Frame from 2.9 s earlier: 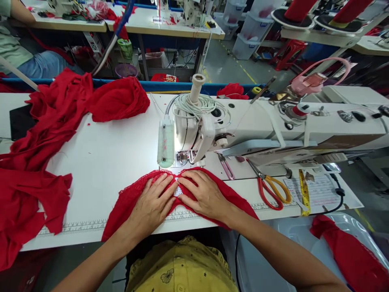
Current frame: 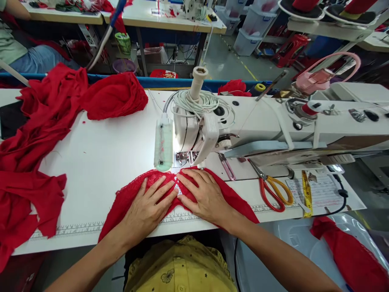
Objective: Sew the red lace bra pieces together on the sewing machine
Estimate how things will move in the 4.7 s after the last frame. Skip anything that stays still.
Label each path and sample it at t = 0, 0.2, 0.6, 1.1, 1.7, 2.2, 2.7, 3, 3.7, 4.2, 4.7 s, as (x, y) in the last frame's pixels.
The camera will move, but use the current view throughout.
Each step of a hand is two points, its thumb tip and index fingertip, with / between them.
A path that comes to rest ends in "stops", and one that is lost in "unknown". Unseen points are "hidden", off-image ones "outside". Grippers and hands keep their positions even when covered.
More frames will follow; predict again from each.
left hand: (167, 203)/(178, 193) (162, 209)/(179, 196) (170, 206)/(180, 193) (183, 222)/(182, 197) (170, 198)/(175, 189) (169, 197)/(175, 189) (171, 197)/(175, 187) stops
right hand: (181, 194)/(176, 177) (181, 196)/(177, 177) (188, 187)/(179, 173) (183, 189)/(176, 177) (181, 195)/(178, 174) stops

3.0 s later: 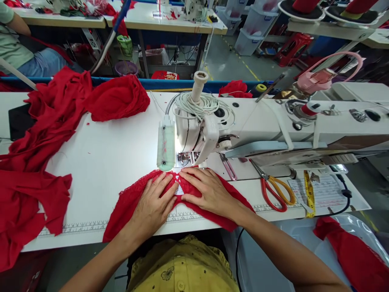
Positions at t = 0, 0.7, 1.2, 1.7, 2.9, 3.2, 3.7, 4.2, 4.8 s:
left hand: (173, 196)/(178, 184) (173, 196)/(178, 185) (173, 197)/(178, 185) (173, 196)/(178, 185) (162, 210)/(173, 201) (162, 210)/(174, 201) (161, 210)/(173, 201) (169, 206)/(178, 196) (167, 198)/(180, 190)
right hand: (181, 196)/(178, 174) (181, 196)/(178, 174) (182, 196)/(178, 174) (182, 196)/(177, 175) (182, 206)/(178, 176) (182, 207)/(178, 176) (181, 206)/(177, 176) (184, 201)/(178, 184) (184, 195)/(177, 185)

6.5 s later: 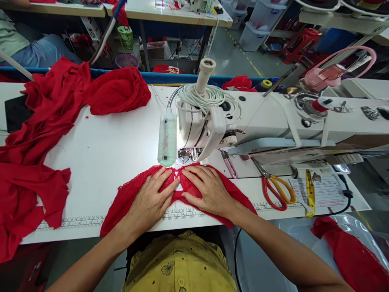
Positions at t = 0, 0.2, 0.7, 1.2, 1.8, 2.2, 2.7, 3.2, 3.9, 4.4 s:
left hand: (170, 192)/(179, 181) (170, 192)/(177, 179) (171, 192)/(173, 172) (171, 192)/(173, 172) (171, 192)/(173, 177) stops

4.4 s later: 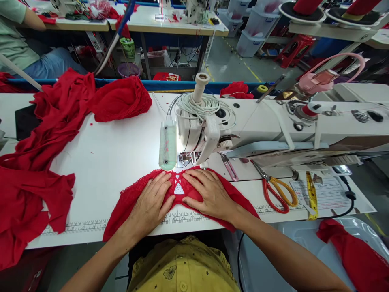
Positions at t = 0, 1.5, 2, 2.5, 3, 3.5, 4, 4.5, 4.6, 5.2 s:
pink thread snips: (230, 168) (227, 163) (200, 183) (194, 178) (202, 179) (199, 179) (205, 181) (196, 183) (195, 183) (194, 181)
left hand: (172, 195)/(174, 183) (169, 181)/(174, 173) (160, 170)/(166, 164) (164, 174)/(172, 166) (188, 187)/(175, 188) (186, 186)/(179, 189) (186, 185)/(182, 186) (186, 185)/(184, 186) (186, 185)/(183, 187) (184, 183)/(186, 185)
right hand: (184, 198)/(183, 175) (230, 169)/(225, 158) (197, 180)/(196, 165) (193, 176)/(187, 174) (190, 177)/(192, 175) (187, 177)/(198, 184) (193, 181)/(195, 174) (184, 180)/(185, 181) (183, 179)/(186, 186) (183, 177)/(185, 186)

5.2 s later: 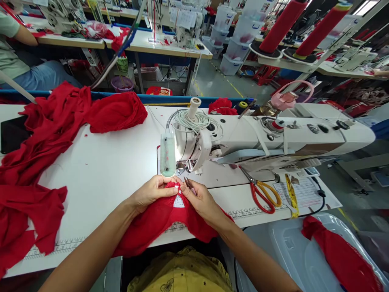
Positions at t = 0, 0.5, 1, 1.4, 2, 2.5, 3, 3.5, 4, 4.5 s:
pink thread snips: (191, 187) (188, 196) (186, 192) (185, 192) (184, 191) (185, 191) (186, 190) (196, 192) (186, 187) (185, 179)
left hand: (182, 189)/(184, 192) (183, 187)/(184, 192) (184, 187)/(184, 195) (185, 188)/(184, 195) (186, 188)/(182, 196) (185, 187)/(183, 195) (184, 188)/(185, 196) (178, 203)/(181, 195) (184, 215)/(183, 195) (182, 213)/(183, 194)
right hand: (181, 184)/(182, 193) (185, 200)/(189, 188) (192, 197)/(188, 188) (200, 197)/(189, 188) (197, 198)/(191, 187) (200, 196)/(193, 186) (199, 194)/(194, 188) (197, 191)/(191, 182) (184, 186)/(180, 186) (182, 179)/(181, 177)

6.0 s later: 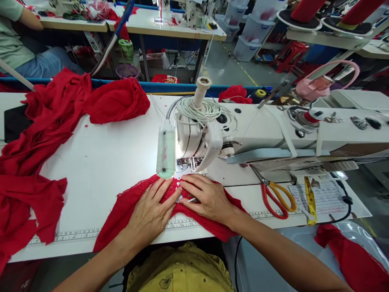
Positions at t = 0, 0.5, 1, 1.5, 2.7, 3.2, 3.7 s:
red lace bra: (178, 206) (178, 207) (180, 208) (180, 210) (182, 226) (187, 217) (187, 216)
pink thread snips: (191, 200) (194, 204) (238, 177) (249, 178) stops
left hand: (171, 203)/(181, 188) (172, 205)/(178, 188) (170, 204)/(175, 192) (168, 195)/(174, 189) (186, 200)/(181, 207) (175, 202)/(187, 207) (183, 202)/(186, 194)
right hand: (182, 199)/(180, 184) (182, 202)/(179, 184) (228, 174)/(229, 167) (214, 179)/(206, 171) (190, 190)/(185, 195) (203, 216)/(191, 215) (203, 201)/(197, 203)

